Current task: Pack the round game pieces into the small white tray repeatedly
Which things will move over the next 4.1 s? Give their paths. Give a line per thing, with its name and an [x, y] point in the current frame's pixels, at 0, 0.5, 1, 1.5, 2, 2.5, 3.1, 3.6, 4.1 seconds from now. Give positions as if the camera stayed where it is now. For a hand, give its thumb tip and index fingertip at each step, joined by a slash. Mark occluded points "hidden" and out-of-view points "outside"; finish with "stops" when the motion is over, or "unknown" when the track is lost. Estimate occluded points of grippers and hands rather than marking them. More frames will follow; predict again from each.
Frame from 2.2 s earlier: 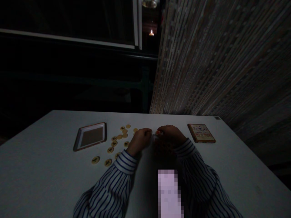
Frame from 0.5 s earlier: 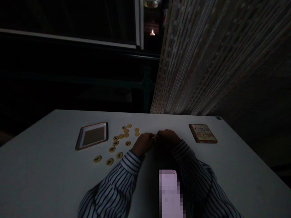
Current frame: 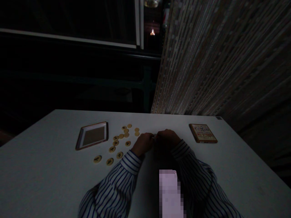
right hand: [158, 138]/[159, 137] [158, 139]/[160, 139] [158, 139]/[161, 139] [157, 140]/[160, 140] [157, 139]/[160, 140] [158, 140]/[160, 140] [165, 133]/[163, 132] [170, 134]/[168, 133] [171, 134]/[170, 134]

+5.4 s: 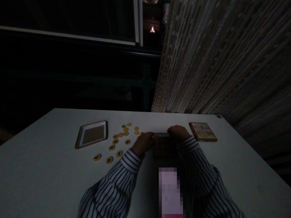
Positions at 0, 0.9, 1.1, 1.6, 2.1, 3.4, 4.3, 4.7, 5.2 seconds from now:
round wooden game piece with red character: [142, 133] [142, 133] [142, 133] hidden hidden [146, 128] [154, 129] [155, 129] [158, 129]
left hand: [154, 139]/[156, 136] [139, 126]/[140, 121] [136, 124]/[136, 119] [143, 134]/[143, 132] [144, 135]/[143, 134] [147, 129]/[148, 127] [156, 131]/[155, 126] [156, 131]/[155, 126] [156, 130]/[158, 127]
right hand: [171, 133]/[170, 134] [167, 129]/[168, 130] [166, 129]/[167, 130] [154, 135]/[153, 132] [153, 135]/[153, 132] [157, 131]/[156, 128] [158, 128]/[157, 128] [158, 129]/[157, 128] [161, 129]/[159, 128]

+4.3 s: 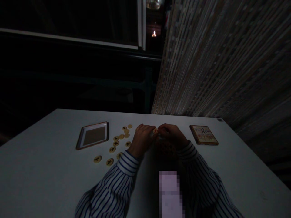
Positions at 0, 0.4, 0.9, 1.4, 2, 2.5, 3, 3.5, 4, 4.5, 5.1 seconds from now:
round wooden game piece with red character: [155, 131] [156, 131] [159, 131] [159, 132] [159, 130] [159, 132] [159, 131] [159, 131] [159, 131] [162, 132] hidden
left hand: [157, 133]/[156, 128] [157, 134]/[156, 129] [158, 132]/[159, 129] [159, 132]/[159, 132] [157, 130]/[157, 128] [158, 132]/[158, 131] [158, 130]/[158, 128] [158, 130]/[159, 129] [159, 131]/[159, 130] [155, 132]/[155, 130] [155, 138]/[156, 135]
right hand: [159, 131]/[158, 131] [159, 131]/[158, 130] [162, 131]/[160, 131] [161, 133]/[159, 133] [161, 131]/[160, 130] [162, 132]/[159, 132] [161, 132]/[158, 130] [159, 136]/[157, 130] [159, 136]/[158, 129] [163, 136]/[162, 130] [165, 138]/[164, 136]

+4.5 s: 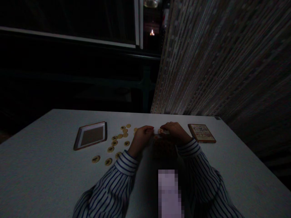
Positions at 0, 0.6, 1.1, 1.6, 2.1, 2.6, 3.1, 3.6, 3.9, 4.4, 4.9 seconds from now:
round wooden game piece with red character: [161, 131] hidden hidden hidden hidden hidden hidden hidden hidden hidden [160, 139]
left hand: [153, 131]/[154, 129] [154, 137]/[154, 135] [154, 139]/[155, 137] [153, 139]/[154, 137] [155, 139]/[156, 137] [155, 140]/[157, 137] [155, 140]/[157, 138] [156, 139]/[157, 138] [156, 140]/[158, 138] [156, 140]/[158, 137] [154, 141]/[155, 137]
right hand: [161, 135]/[161, 129] [163, 137]/[163, 135] [162, 136]/[164, 136] [163, 138]/[164, 137] [163, 139]/[163, 139] [163, 138]/[164, 138] [163, 139]/[163, 138] [163, 139]/[163, 138] [163, 139]/[163, 139] [163, 139]/[163, 138] [172, 135]/[172, 133]

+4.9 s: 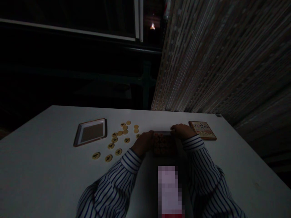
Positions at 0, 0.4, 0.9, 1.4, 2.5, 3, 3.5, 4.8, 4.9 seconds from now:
right hand: [173, 132]/[172, 130] [173, 133]/[173, 133] [173, 132]/[173, 133] [172, 133]/[173, 133] [173, 132]/[172, 130] [172, 131]/[170, 130] [173, 132]/[170, 131] [165, 127]/[164, 127] [163, 127]/[162, 127]

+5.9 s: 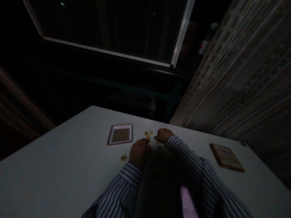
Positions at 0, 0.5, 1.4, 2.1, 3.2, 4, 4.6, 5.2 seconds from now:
round wooden game piece with dark character: hidden hidden [157, 132] [158, 133] [165, 135] stops
round wooden game piece: [158, 142] [158, 142] [158, 142] [158, 142] [158, 142] [157, 137] [157, 132] [156, 131]
left hand: [148, 146]/[150, 142] [148, 147]/[150, 142] [148, 146]/[149, 142] [147, 146]/[149, 142] [153, 138]/[157, 135] [160, 142]/[160, 144] [159, 133]/[159, 132] [158, 130]/[158, 130]
right hand: [155, 138]/[159, 136] [156, 137]/[157, 135] [158, 133]/[155, 130] [159, 135]/[158, 131] [164, 137]/[163, 136] [165, 138]/[164, 137] [169, 134]/[167, 134] [165, 134]/[163, 134]

